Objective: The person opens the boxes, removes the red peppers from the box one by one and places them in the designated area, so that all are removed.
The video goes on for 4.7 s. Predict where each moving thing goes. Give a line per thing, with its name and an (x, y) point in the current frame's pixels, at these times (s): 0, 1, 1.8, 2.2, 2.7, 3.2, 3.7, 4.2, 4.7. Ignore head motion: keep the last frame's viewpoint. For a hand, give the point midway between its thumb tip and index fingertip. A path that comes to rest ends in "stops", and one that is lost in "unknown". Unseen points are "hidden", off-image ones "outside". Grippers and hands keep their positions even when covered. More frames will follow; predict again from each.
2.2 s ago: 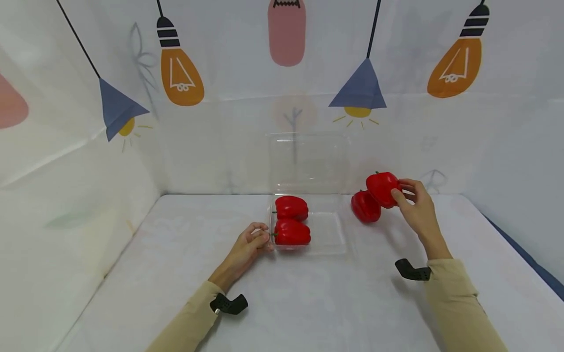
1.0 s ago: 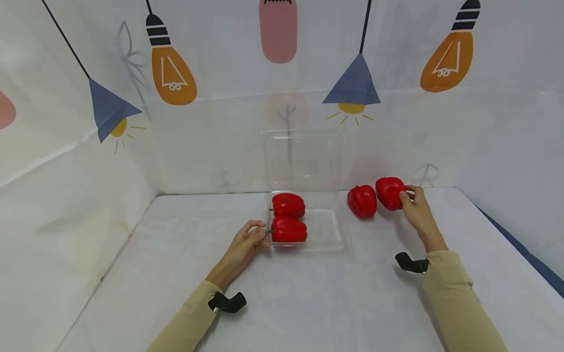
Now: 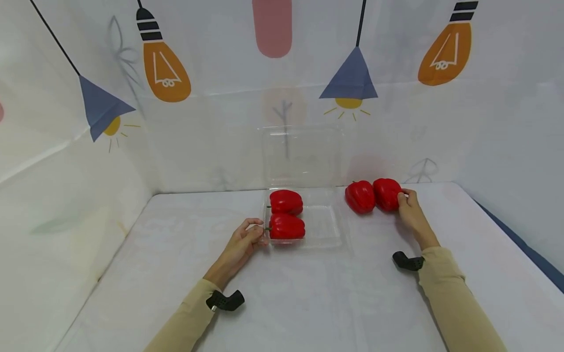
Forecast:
right hand: (407, 191) (408, 191) (412, 184) (409, 179) (402, 175) (382, 180) (363, 190) (348, 197) (329, 211)

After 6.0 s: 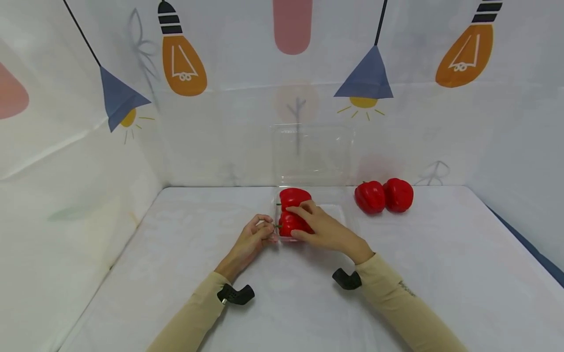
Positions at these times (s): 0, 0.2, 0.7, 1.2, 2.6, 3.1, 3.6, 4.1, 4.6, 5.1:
red bell pepper: (295, 224) (295, 225) (295, 224) (296, 223) (302, 219) (310, 216) (327, 215) (339, 213) (350, 213) (362, 214)
right hand: (291, 226) (286, 226) (286, 225) (290, 219) (302, 206) (314, 204) (332, 202) (348, 201) (361, 199) (375, 202)

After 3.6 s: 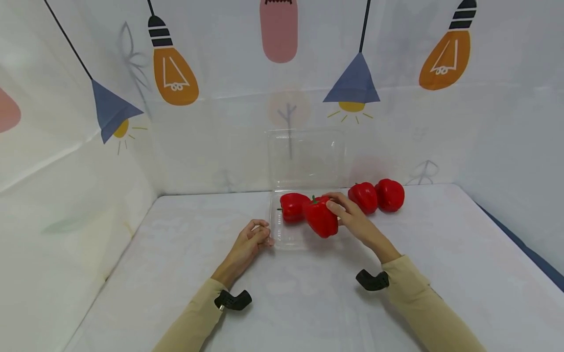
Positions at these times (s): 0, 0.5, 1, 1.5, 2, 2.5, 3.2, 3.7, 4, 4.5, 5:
red bell pepper: (321, 217) (333, 215) (344, 214) (355, 215) (365, 216) (375, 224) stops
right hand: (325, 204) (341, 202) (353, 200) (367, 202) (378, 204) (388, 210) (389, 214) stops

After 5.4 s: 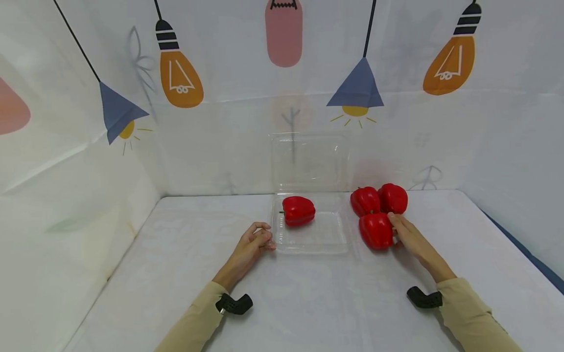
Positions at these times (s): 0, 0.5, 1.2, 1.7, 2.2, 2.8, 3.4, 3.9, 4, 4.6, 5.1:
right hand: (391, 219) (392, 218) (400, 210) (390, 210) (368, 210) (347, 212) (326, 214) (313, 214) (309, 214) (293, 210) (291, 212)

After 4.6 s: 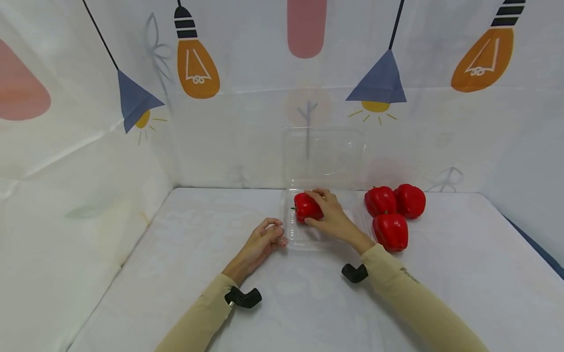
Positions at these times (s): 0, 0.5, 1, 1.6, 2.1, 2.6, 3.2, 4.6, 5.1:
red bell pepper: (309, 207) (309, 208) (310, 209) (315, 208) (324, 208) (335, 208) (350, 208) (378, 204) (396, 201)
right hand: (307, 208) (304, 209) (304, 210) (310, 209) (320, 211) (331, 211) (348, 211) (379, 203) (404, 196)

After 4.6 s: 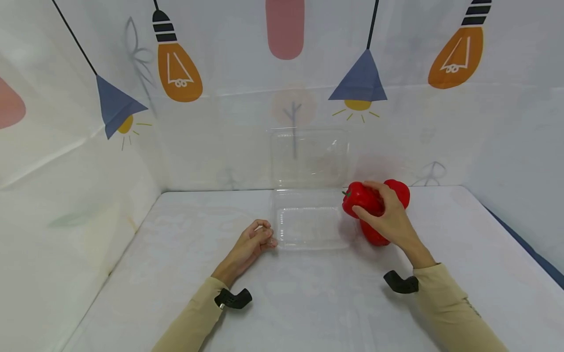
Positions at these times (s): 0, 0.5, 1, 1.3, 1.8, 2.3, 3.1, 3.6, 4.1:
red bell pepper: (362, 200) (379, 196) (397, 197) (404, 202) (411, 205) (411, 212) (409, 221) stops
clear plastic clamshell box: (312, 221) (312, 221) (312, 221) (312, 221) (312, 221) (312, 221) (312, 231) (314, 239) (319, 258)
left hand: (270, 232) (270, 234) (269, 237) (269, 240) (269, 241) (269, 241) (268, 246) (268, 248) (273, 249)
right hand: (363, 199) (386, 191) (411, 190) (417, 194) (424, 194) (422, 202) (419, 212) stops

